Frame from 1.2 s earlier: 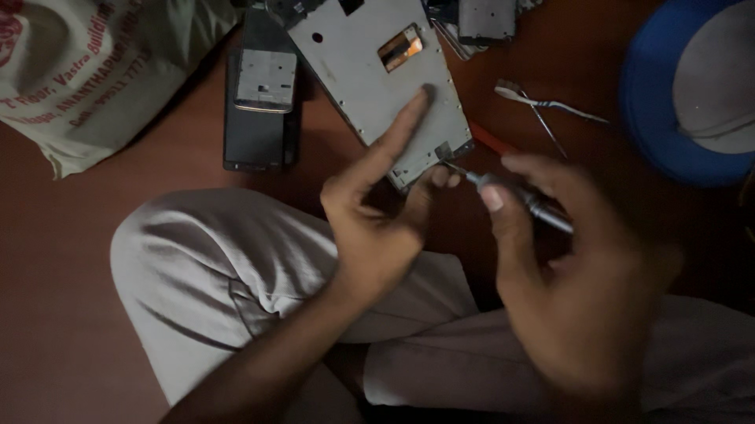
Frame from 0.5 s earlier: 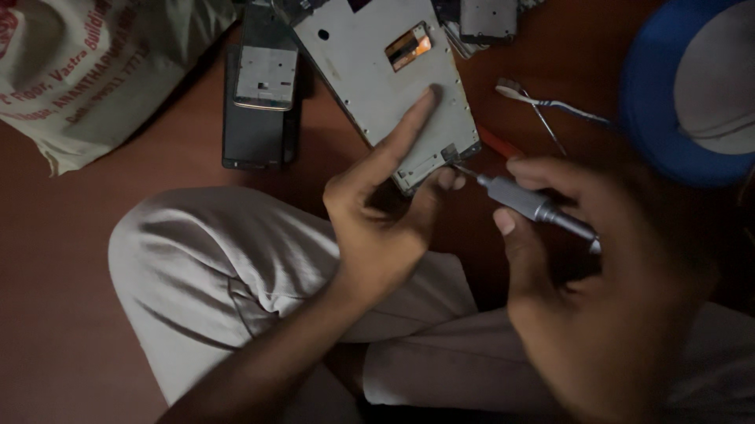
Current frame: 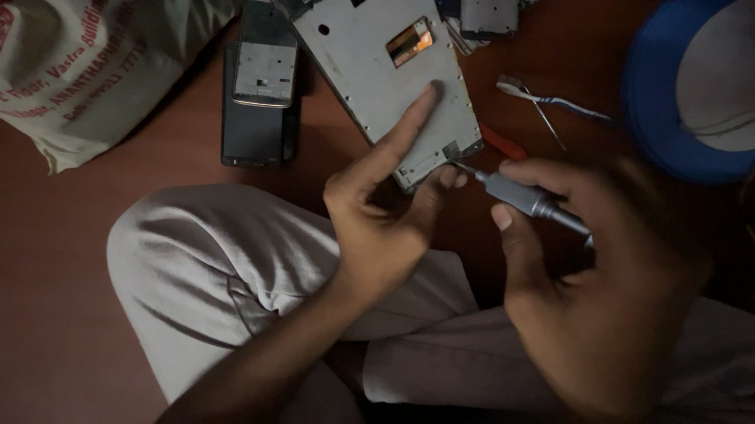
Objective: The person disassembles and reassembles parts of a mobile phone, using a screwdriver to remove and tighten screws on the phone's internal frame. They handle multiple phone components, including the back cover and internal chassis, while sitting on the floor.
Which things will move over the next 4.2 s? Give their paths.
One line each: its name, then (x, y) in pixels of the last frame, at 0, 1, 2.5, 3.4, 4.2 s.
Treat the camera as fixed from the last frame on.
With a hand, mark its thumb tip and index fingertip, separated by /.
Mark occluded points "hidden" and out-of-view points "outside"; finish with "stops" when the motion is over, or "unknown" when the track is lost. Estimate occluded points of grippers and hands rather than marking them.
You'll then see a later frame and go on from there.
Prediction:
grey phone chassis with metal plate: (388, 73) (387, 51) (403, 56) (408, 50) (414, 50)
silver precision screwdriver: (520, 197) (514, 179) (510, 179) (515, 176) (518, 182)
left hand: (450, 171)/(431, 101) (428, 156)/(422, 70) (437, 159)/(434, 80) (442, 164)/(449, 81) (435, 166)/(449, 79)
right hand: (497, 208)/(519, 173) (492, 182)/(506, 153) (498, 190)/(486, 164) (499, 164)/(504, 149) (506, 184)/(505, 165)

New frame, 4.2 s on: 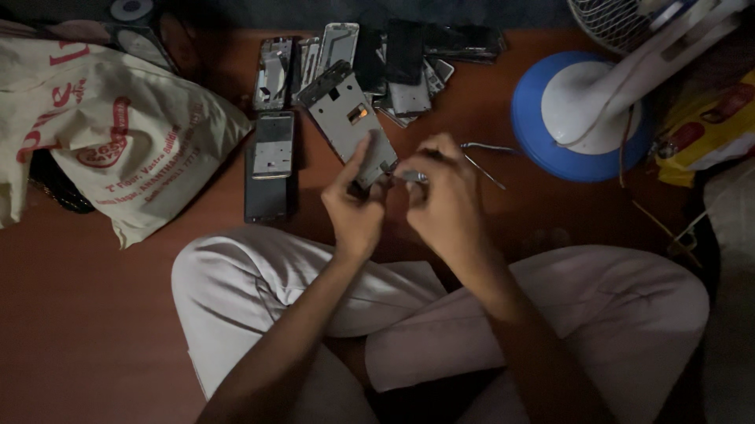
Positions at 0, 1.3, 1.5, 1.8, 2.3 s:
grey phone chassis with metal plate: (347, 124) (314, 105) (314, 100) (361, 113) (365, 145)
silver precision screwdriver: (413, 177) (418, 130) (414, 131) (403, 172) (416, 177)
left hand: (376, 187)/(368, 135) (360, 159)/(338, 108) (360, 155)/(333, 101) (355, 189)/(318, 110) (352, 153)/(377, 148)
right hand: (408, 180)/(402, 168) (420, 126)/(415, 112) (400, 134)/(397, 133) (395, 151)/(396, 166) (398, 168)/(396, 166)

